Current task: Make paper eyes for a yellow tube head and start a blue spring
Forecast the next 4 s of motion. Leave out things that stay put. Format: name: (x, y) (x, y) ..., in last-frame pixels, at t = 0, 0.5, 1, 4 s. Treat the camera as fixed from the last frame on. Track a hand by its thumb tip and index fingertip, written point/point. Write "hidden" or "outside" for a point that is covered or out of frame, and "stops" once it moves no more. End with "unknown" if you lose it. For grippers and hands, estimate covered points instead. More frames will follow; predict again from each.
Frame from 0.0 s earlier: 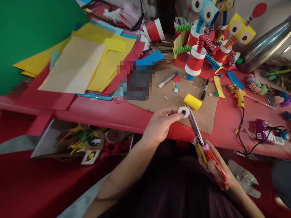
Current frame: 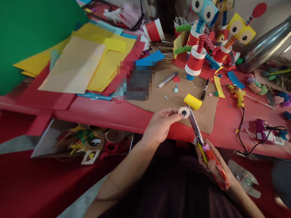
round paper eye with black pupil: (184, 113) (186, 115) (186, 115) (187, 120)
round paper eye with black pupil: (184, 113) (186, 115) (186, 115) (187, 120)
left hand: (187, 115)/(185, 113) (189, 117)/(187, 115) (187, 118)/(187, 115) (188, 122)/(187, 120)
right hand: (209, 161)/(194, 150) (207, 159)/(199, 142) unknown

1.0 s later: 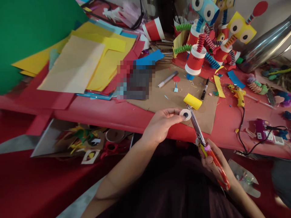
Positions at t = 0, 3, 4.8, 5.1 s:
round paper eye with black pupil: (186, 114) (187, 119) stops
round paper eye with black pupil: (186, 114) (187, 119) stops

